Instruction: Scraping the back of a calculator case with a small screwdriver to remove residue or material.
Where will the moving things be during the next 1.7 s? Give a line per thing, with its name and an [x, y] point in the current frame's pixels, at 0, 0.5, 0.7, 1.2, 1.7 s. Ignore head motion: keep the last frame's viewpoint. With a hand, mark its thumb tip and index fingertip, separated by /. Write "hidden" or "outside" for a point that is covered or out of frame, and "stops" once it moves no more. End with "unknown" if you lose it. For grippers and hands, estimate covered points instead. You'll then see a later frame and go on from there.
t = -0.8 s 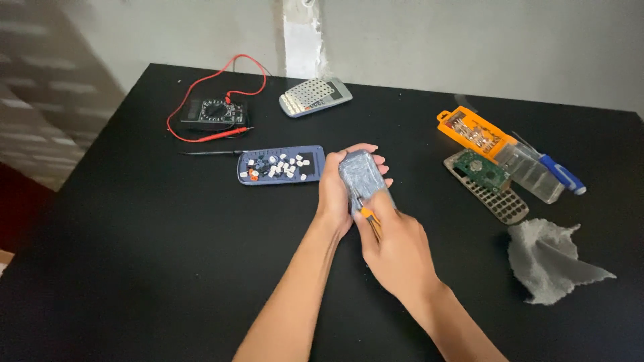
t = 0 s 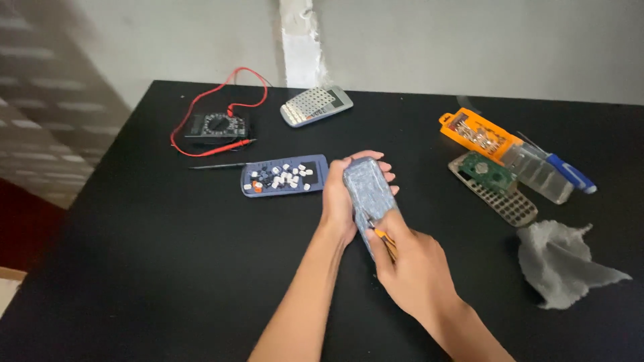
small orange and black screwdriver: [384, 239] [463, 234] [456, 234] [471, 226] [471, 226]
gray cloth wipe: [562, 263] [562, 263] [562, 263] [545, 255] [338, 178]
left hand: [351, 161]/[381, 158] [354, 155]/[388, 158] [352, 155]/[386, 153] [329, 146]/[364, 135] [346, 150]/[382, 143]
right hand: [371, 237]/[380, 234] [451, 237]/[456, 225] [448, 235]/[448, 226] [558, 287]/[546, 268] [349, 224]/[342, 181]

